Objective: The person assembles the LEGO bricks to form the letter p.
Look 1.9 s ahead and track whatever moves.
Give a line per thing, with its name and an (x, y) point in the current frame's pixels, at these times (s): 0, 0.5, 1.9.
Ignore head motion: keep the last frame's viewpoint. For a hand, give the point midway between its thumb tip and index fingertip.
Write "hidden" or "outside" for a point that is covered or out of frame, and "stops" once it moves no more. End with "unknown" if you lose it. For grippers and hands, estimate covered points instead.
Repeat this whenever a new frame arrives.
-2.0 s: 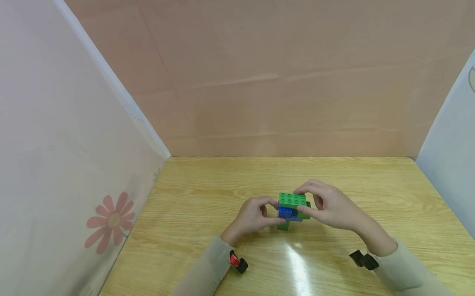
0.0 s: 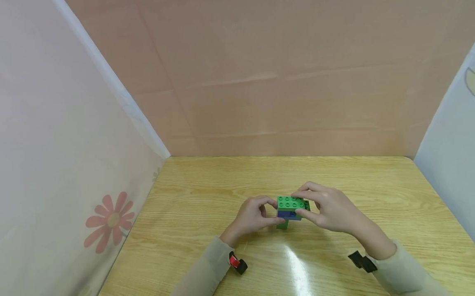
green 2x4 LEGO brick: (290, 203) (290, 203) (285, 175)
blue and green LEGO assembly: (288, 216) (287, 216) (283, 194)
left hand: (286, 218) (284, 222) (283, 202)
right hand: (299, 208) (311, 211) (303, 184)

